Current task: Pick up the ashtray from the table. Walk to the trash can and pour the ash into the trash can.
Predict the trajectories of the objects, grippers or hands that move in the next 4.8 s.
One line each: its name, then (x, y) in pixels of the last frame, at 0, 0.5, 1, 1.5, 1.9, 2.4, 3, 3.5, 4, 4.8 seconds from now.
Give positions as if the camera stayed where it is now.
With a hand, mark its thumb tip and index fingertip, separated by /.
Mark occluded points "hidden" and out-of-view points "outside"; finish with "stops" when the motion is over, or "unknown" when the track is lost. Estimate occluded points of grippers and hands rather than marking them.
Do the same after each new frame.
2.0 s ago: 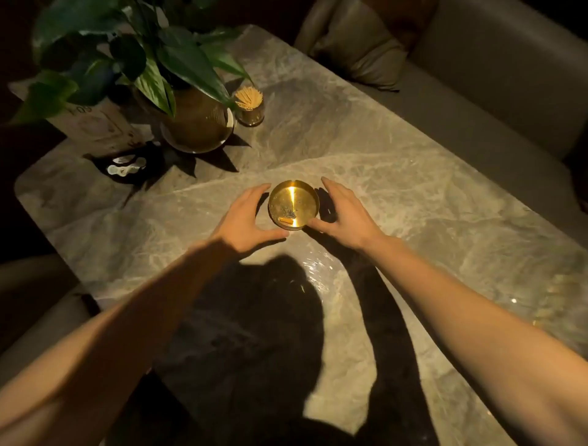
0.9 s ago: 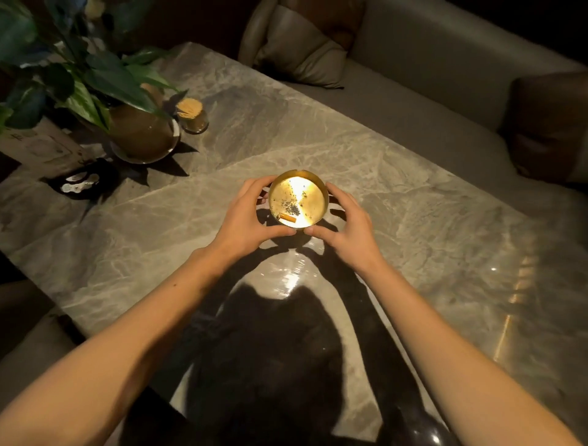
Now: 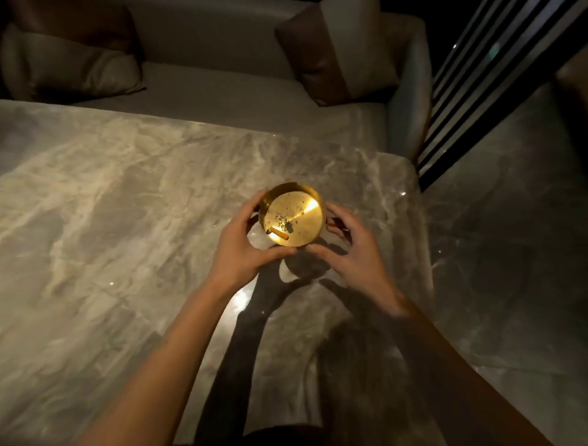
round gold metal ashtray: (292, 214) (349, 232) (354, 238) (449, 248) (521, 260) (494, 278) (456, 294) (436, 305) (408, 316) (398, 316)
left hand: (297, 252)/(269, 193) (349, 280)/(322, 212) (343, 281)/(331, 206) (458, 293)/(420, 222) (521, 298)/(483, 241) (492, 303)/(462, 265) (465, 309)/(443, 290) (440, 319)/(428, 303) (410, 324)/(402, 314) (398, 319)/(393, 315)
right hand: (305, 251)/(321, 204) (368, 267)/(375, 215) (376, 278)/(380, 209) (465, 288)/(466, 230) (544, 292)/(530, 242) (507, 299)/(509, 271) (464, 308)/(461, 292) (444, 316)/(439, 304) (416, 324)/(412, 319) (403, 317)/(401, 316)

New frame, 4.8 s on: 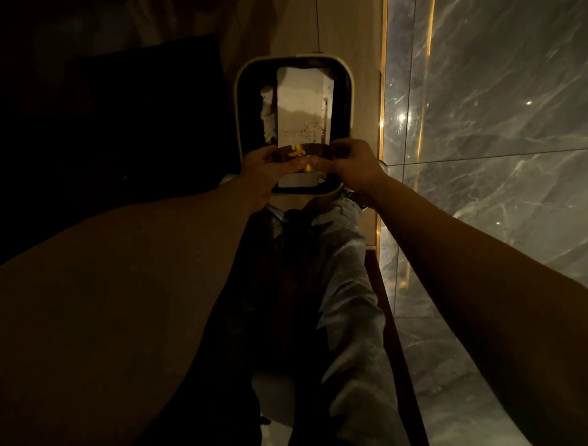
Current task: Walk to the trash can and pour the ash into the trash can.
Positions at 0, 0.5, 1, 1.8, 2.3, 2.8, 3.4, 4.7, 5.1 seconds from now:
round gold metal ashtray: (306, 155) (303, 149) (304, 143) (305, 131) (308, 136) (313, 137) (297, 137) stops
left hand: (305, 163)/(299, 153) (301, 147)/(295, 144) (300, 127)/(295, 146) (307, 142)/(280, 119) (314, 170)/(290, 108) (323, 172)/(298, 109) (322, 168)/(299, 125) (320, 172)/(300, 128) (324, 167)/(299, 119)
right hand: (312, 159)/(320, 150) (313, 145)/(323, 142) (316, 138)/(322, 142) (327, 135)/(324, 119) (319, 133)/(321, 125) (325, 140)/(329, 117) (312, 145)/(307, 109) (315, 153)/(301, 115) (314, 142)/(303, 105)

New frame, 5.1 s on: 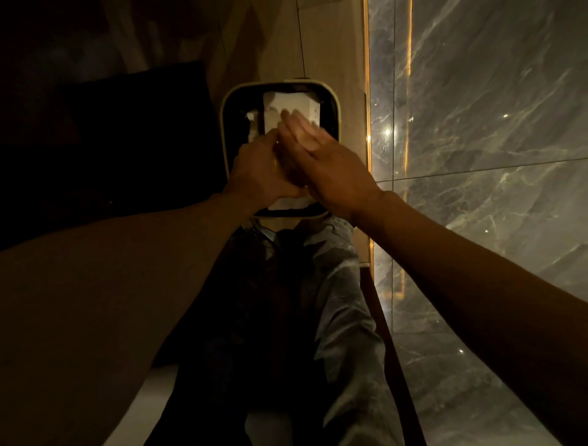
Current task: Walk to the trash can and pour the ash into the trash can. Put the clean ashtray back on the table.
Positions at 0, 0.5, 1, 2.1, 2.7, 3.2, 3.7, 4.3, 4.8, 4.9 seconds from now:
round gold metal ashtray: (287, 164) (288, 164) (310, 161) (402, 54) hidden hidden hidden hidden hidden hidden
left hand: (314, 191)/(287, 143) (311, 194)/(286, 148) (319, 181)/(302, 158) (424, 103)/outside unknown
right hand: (303, 167)/(291, 131) (298, 173)/(291, 134) (333, 139)/(319, 137) (538, 55)/(506, 5) unknown

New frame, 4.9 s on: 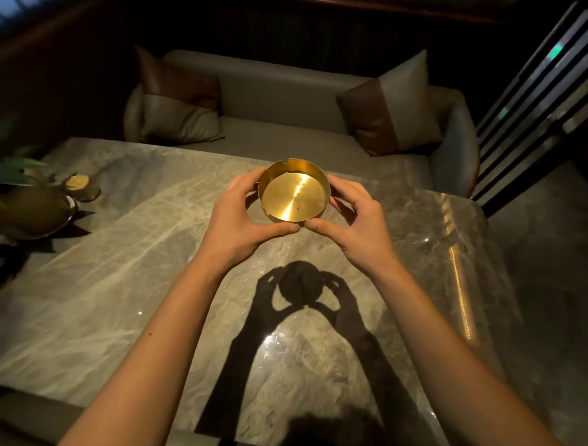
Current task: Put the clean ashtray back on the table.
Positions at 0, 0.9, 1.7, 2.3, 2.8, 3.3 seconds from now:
round gold metal ashtray: (294, 191) (158, 171) (98, 184) outside outside outside
left hand: (298, 227)/(274, 166) (153, 207)/(142, 146) (96, 219)/(79, 165) outside outside outside
right hand: (304, 222)/(321, 175) (157, 201)/(183, 159) (103, 212)/(127, 170) outside/(28, 234) outside outside

